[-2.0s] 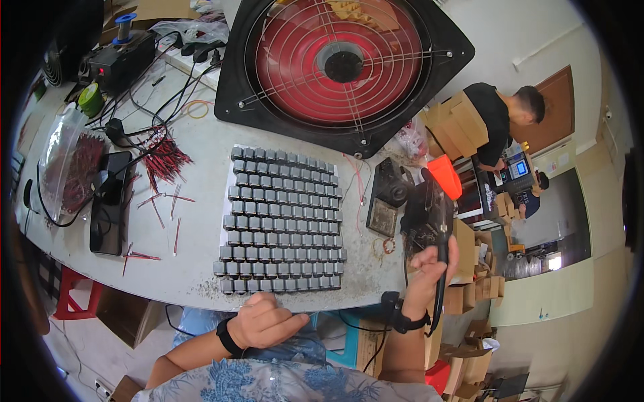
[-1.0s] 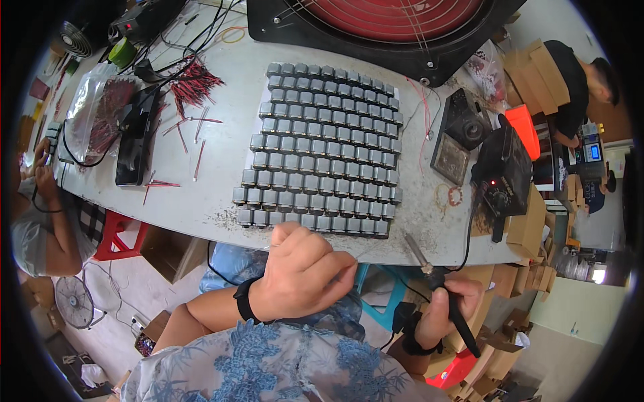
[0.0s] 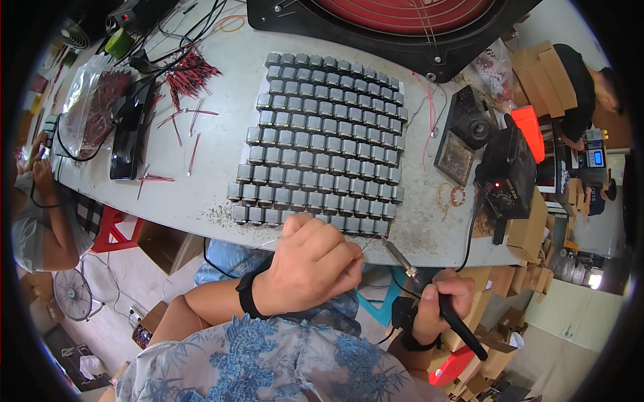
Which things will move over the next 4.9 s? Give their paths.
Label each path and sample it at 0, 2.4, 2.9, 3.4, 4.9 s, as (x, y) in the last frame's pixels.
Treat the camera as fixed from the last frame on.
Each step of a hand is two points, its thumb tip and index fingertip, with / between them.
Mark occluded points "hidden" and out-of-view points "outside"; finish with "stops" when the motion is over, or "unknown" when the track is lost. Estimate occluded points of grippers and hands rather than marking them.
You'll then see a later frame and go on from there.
right hand: (421, 287)/(442, 286) (420, 280)/(437, 281) (431, 273)/(444, 274) (441, 278)/(449, 279) (415, 284)/(433, 283)

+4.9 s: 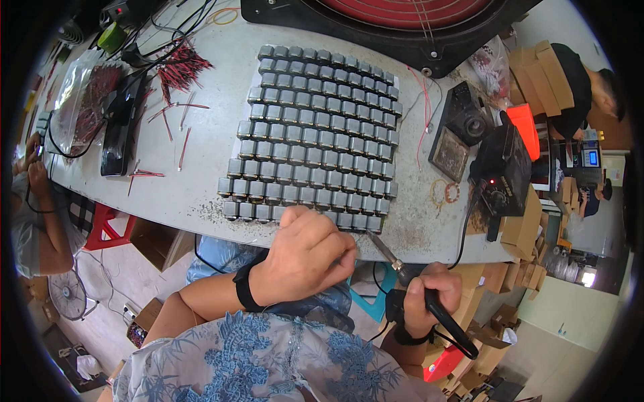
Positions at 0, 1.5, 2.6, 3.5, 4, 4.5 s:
black-handled soldering iron: (409, 275) (412, 275) (413, 275) (426, 277) (423, 277) (420, 275)
right hand: (410, 281)/(427, 281) (414, 279)/(431, 280) (414, 280)/(431, 281) (431, 283)/(446, 283) (426, 284)/(440, 282) (425, 282)/(438, 281)

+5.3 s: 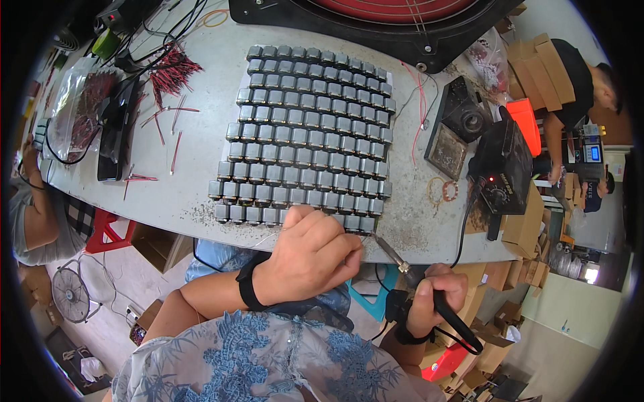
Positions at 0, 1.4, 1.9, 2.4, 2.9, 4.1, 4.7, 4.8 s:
black-handled soldering iron: (415, 277) (465, 263) (464, 258) (482, 236) (421, 276) (448, 270) stops
thin silver solder wire: (364, 240) (261, 242) (252, 241) (240, 237) (226, 233) (329, 227) stops
left hand: (350, 249)/(353, 245) (344, 257)/(348, 256) (336, 260)/(339, 259) (276, 221)/(275, 217) (330, 238)/(339, 232) (438, 230)/(452, 221) stops
right hand: (418, 282)/(435, 283) (483, 263)/(473, 269) (482, 264)/(474, 264) (471, 256)/(489, 249) (404, 281)/(405, 298) (429, 275)/(431, 289) stops

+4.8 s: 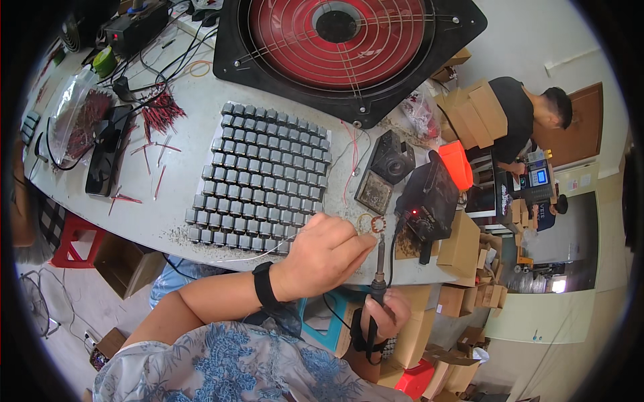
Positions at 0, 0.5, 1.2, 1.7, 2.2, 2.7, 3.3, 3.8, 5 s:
black-handled soldering iron: (378, 288) (379, 290) (377, 290) (385, 278) (416, 186) (379, 283) (375, 290) stops
thin silver solder wire: (278, 246) (277, 247) (275, 247) (276, 244) (264, 252) (258, 242) (265, 245) stops
left hand: (364, 250)/(371, 242) (364, 251)/(371, 243) (362, 247)/(372, 239) (358, 244)/(369, 234) (347, 258)/(355, 250) (352, 244)/(358, 235) (359, 251)/(368, 241) stops
right hand: (365, 294)/(364, 303) (366, 295)/(364, 304) (364, 297)/(362, 305) (374, 288)/(382, 288) (414, 189)/(421, 180) (365, 289)/(361, 295) (361, 296)/(355, 304) stops

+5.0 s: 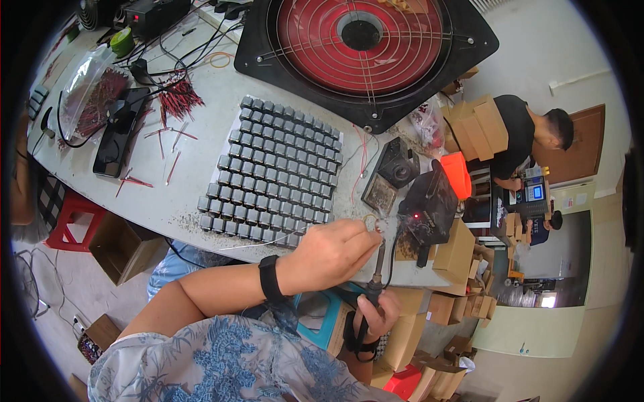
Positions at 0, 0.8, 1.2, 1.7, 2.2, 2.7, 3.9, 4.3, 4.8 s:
black-handled soldering iron: (373, 289) (373, 288) (373, 288) (374, 289) (373, 289) (395, 278) (396, 284) (377, 293) (371, 294)
thin silver solder wire: (280, 238) (278, 240) (280, 239) (280, 239) (281, 238) hidden hidden (261, 232) (278, 235)
left hand: (369, 247)/(378, 238) (365, 247)/(368, 237) (367, 246)/(370, 238) (367, 246)/(372, 237) (367, 243)/(371, 234) (357, 296)/(369, 285) (339, 284)/(353, 278) (342, 246)/(347, 246) (353, 253)/(359, 253)
right hand: (359, 294)/(356, 300) (358, 294)/(356, 299) (358, 294)/(355, 300) (358, 295)/(356, 301) (359, 295)/(358, 300) (363, 282)/(378, 289) (373, 287)/(383, 294) (354, 303)/(364, 299) (355, 305)/(369, 304)

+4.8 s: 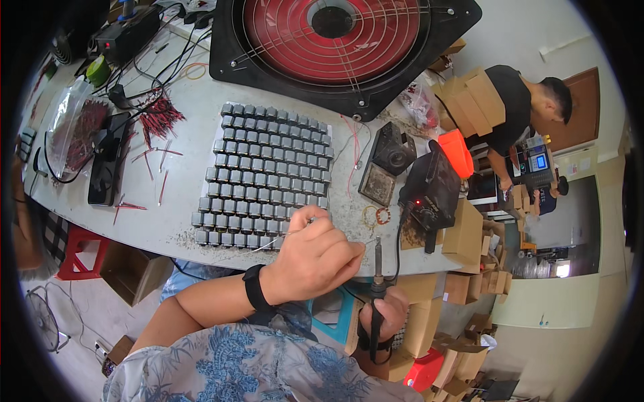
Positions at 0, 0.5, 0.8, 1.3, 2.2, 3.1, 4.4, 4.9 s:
black-handled soldering iron: (378, 289) (378, 289) (399, 282) (381, 272) (356, 244) (354, 243) (360, 254) (359, 257)
flat metal file with black handle: (431, 240) (431, 240) (431, 240) (431, 240) (431, 240) (460, 270) (436, 228) (418, 243)
left hand: (352, 250)/(358, 251) (354, 253)/(358, 250) (350, 272)/(366, 258) (377, 279)/(383, 286) (355, 255)/(361, 258) (352, 253)/(361, 259) (354, 260)/(367, 266) (354, 263)/(366, 269)
right hand: (363, 301)/(376, 300) (362, 302)/(376, 300) (372, 294)/(392, 293) (362, 285)/(385, 285) (417, 295)/(416, 291) (443, 274)/(455, 262) (431, 245)/(438, 221) (413, 252)/(427, 230)

